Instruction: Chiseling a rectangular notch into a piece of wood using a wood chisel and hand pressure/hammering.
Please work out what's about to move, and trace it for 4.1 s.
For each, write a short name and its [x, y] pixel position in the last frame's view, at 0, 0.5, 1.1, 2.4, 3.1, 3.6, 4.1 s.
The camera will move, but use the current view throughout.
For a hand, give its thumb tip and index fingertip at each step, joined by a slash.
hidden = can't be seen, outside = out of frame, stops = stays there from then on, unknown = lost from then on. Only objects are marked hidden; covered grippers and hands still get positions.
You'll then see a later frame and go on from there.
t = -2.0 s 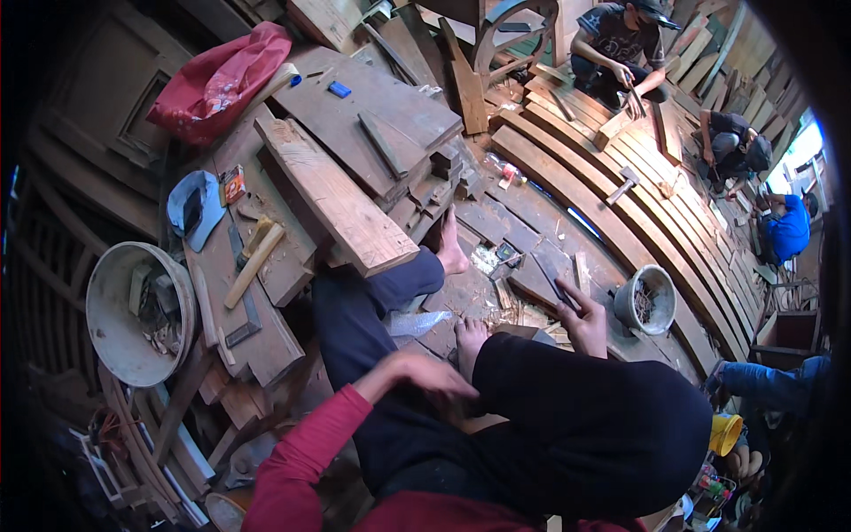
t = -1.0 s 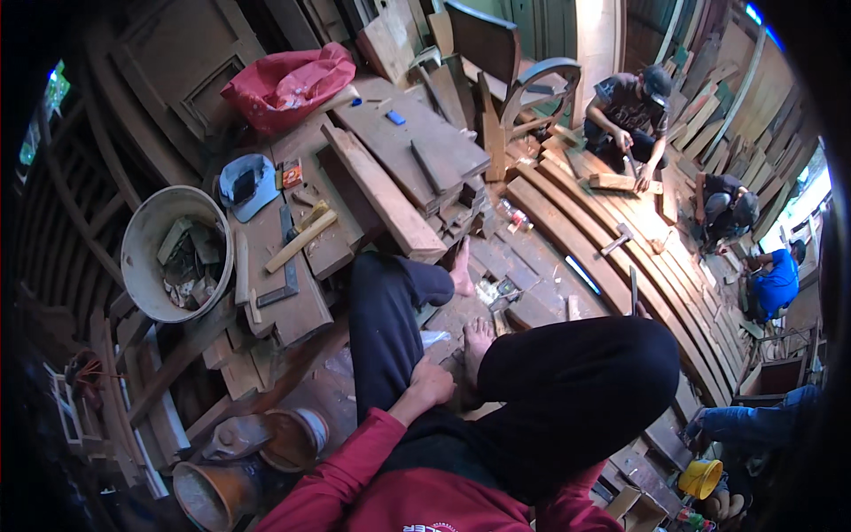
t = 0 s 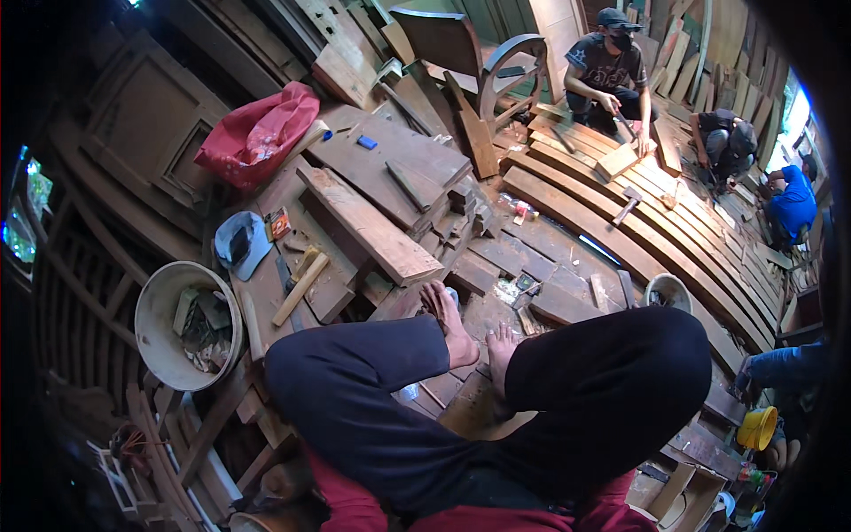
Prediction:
wide flat metal chisel blade: hidden hidden [654, 260] [521, 236] [469, 236] [505, 240] [518, 254]
left hand: [281, 356]/[287, 349] [272, 389]/[274, 385] [285, 345]/[288, 340] [316, 272]/[307, 258] [310, 289]/[300, 270] [260, 292]/[285, 304] [236, 357]/[245, 352]
right hand: [492, 343]/[492, 332] [497, 346]/[497, 333] [653, 292]/[661, 265] [525, 263]/[525, 237] [483, 265]/[476, 239] [518, 266]/[511, 241] [524, 277]/[520, 254]

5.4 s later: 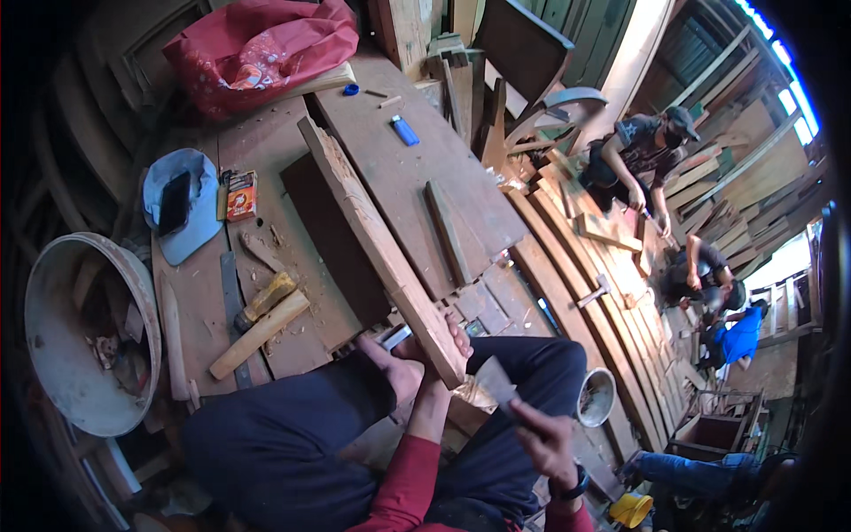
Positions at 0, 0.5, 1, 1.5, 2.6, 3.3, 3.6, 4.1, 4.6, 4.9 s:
wide flat metal chisel blade: [503, 391] [470, 402] [440, 382] [448, 387] [423, 373] [456, 398] [447, 406] [429, 418] [422, 394] [425, 388]
long curved wooden plank: [382, 249] [371, 243] [366, 250] [369, 242] [356, 247] [370, 250] [365, 258] [359, 259] [372, 261] [371, 256]
left hand: [415, 322]/[446, 329] [407, 347]/[447, 338] [425, 323]/[445, 337] [428, 325]/[448, 336] [411, 330]/[441, 333] [417, 323]/[437, 332] [407, 317]/[428, 334] [411, 322]/[416, 328] [423, 326]/[428, 334] [417, 324]/[419, 331]
right hand: [519, 434]/[514, 403] [490, 433]/[475, 403] [461, 432]/[449, 390] [467, 439]/[453, 396] [451, 413]/[432, 373] [479, 427]/[473, 403] [470, 437]/[463, 413] [451, 456]/[446, 430] [440, 435]/[439, 405] [437, 433]/[435, 402]

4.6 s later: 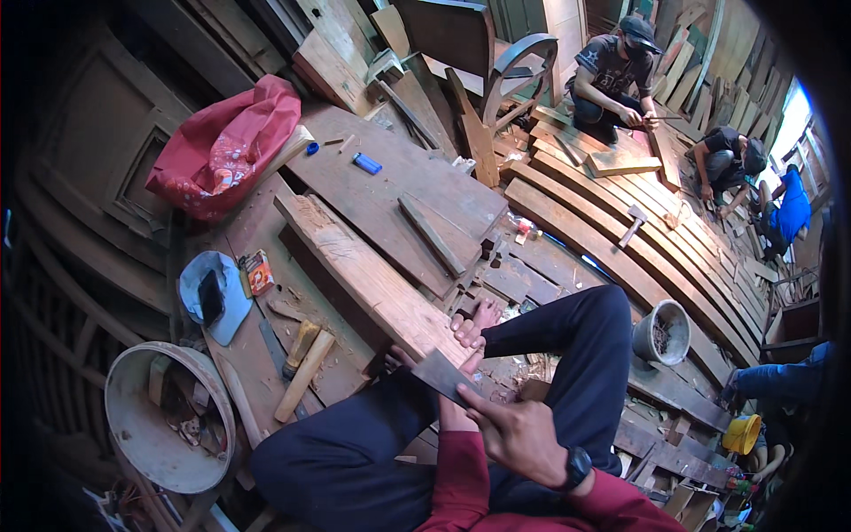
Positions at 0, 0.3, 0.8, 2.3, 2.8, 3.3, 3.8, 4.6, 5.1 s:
wide flat metal chisel blade: [451, 383] [450, 377] [461, 389] [439, 352] [440, 356] [435, 350] [452, 340] [443, 358] [426, 310]
long curved wooden plank: [368, 281] [367, 278] [367, 278] [376, 272] [374, 273] [373, 270] [387, 259] [380, 266] [392, 271]
left hand: [450, 321]/[456, 327] [446, 322]/[448, 328] [443, 322]/[449, 326] [426, 318]/[466, 310] [408, 337]/[473, 324] [419, 323]/[460, 324] [443, 310]/[467, 312] [447, 320]/[469, 323] [459, 309]/[480, 315]
right hand: [480, 418]/[468, 389] [475, 416]/[463, 387] [482, 425]/[471, 393] [464, 363]/[444, 348] [480, 384]/[461, 358] [460, 370]/[448, 347] [483, 348]/[460, 336] [469, 388]/[454, 359] [456, 325]/[436, 315]

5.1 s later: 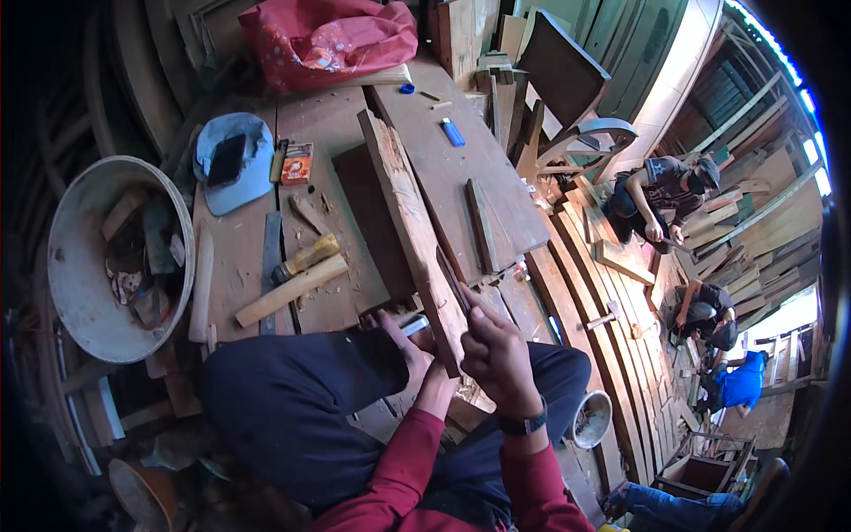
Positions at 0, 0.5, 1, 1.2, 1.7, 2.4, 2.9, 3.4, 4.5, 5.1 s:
wide flat metal chisel blade: [456, 286] [445, 332] [449, 348] [448, 320] [459, 326] [437, 334] [469, 383] [462, 371] stops
long curved wooden plank: [415, 237] [407, 233] [408, 231] [411, 228] [422, 230] [405, 220] [422, 225] [415, 223] [408, 228] [398, 221]
left hand: [455, 302]/[470, 317] [446, 309]/[464, 321] [435, 304]/[466, 321] [444, 305]/[467, 321] [445, 308]/[479, 325] [454, 309]/[468, 319] [428, 314]/[465, 315] [432, 306]/[462, 312] [405, 299]/[447, 320] [412, 304]/[433, 314]
right hand: [480, 312]/[458, 296] [463, 371]/[457, 339] [472, 374]/[463, 346] [468, 357]/[461, 330] [467, 351]/[462, 328] [465, 385]/[456, 352] [481, 423]/[475, 385] [483, 413]/[476, 380] [470, 414]/[462, 377] [471, 412]/[466, 377]

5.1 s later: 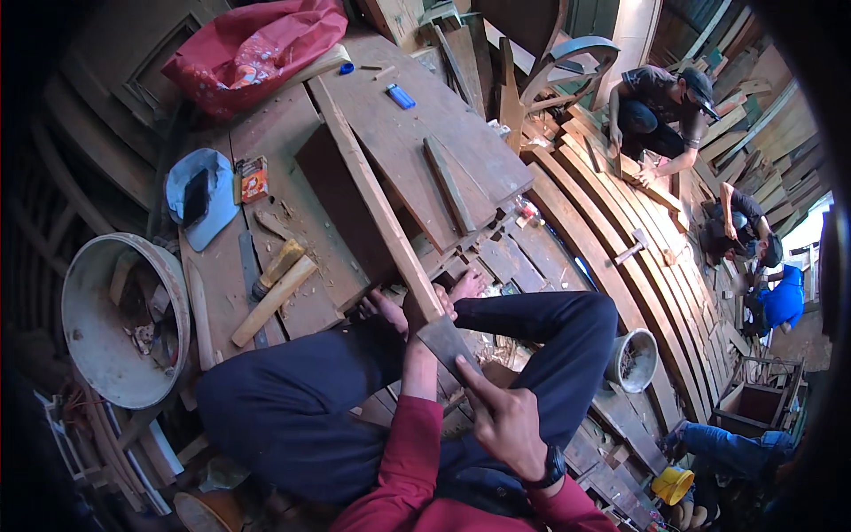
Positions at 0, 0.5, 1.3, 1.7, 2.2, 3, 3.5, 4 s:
wide flat metal chisel blade: [452, 352] [447, 310] [479, 359] [475, 342] [476, 316] [461, 331] [461, 296] [455, 327]
long curved wooden plank: [374, 202] [375, 197] [410, 208] [415, 200] [425, 194] [412, 195] [420, 190] [405, 199]
left hand: [410, 282]/[434, 288] [418, 282]/[437, 288] [428, 304]/[444, 294] [446, 303]/[461, 294] [450, 301]/[442, 294] [462, 298]/[456, 299] [469, 303]/[459, 307] [448, 302]/[452, 302]
right hand: [474, 392]/[459, 356] [463, 366]/[452, 326] [497, 399]/[485, 358] [494, 383]/[482, 341] [484, 372]/[467, 331] [483, 365]/[469, 331] [489, 352]/[473, 315] [480, 364]/[464, 327]

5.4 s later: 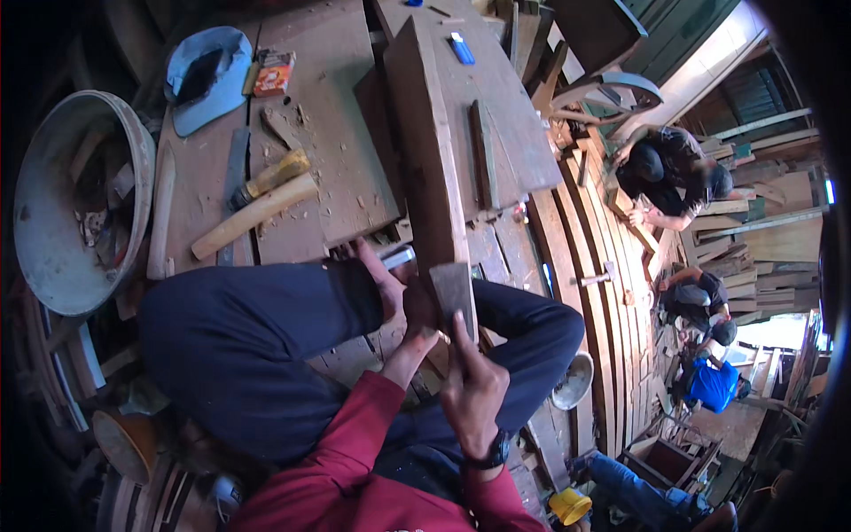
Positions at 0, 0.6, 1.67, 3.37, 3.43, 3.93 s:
wide flat metal chisel blade: [455, 302] [455, 323] [458, 349] [497, 256] stops
long curved wooden plank: [431, 160] [422, 160] [423, 168] [429, 173] [431, 176] [451, 224]
left hand: [409, 269]/[428, 267] [413, 268]/[431, 266] [418, 267]/[439, 262] [458, 499]/[458, 483] [430, 474]/[425, 456] [199, 394]/[148, 358]
right hand: [453, 347]/[451, 305] [457, 372]/[460, 332] [468, 395]/[468, 363] [475, 315]/[495, 280] [475, 314]/[496, 279] [465, 311]/[486, 277]

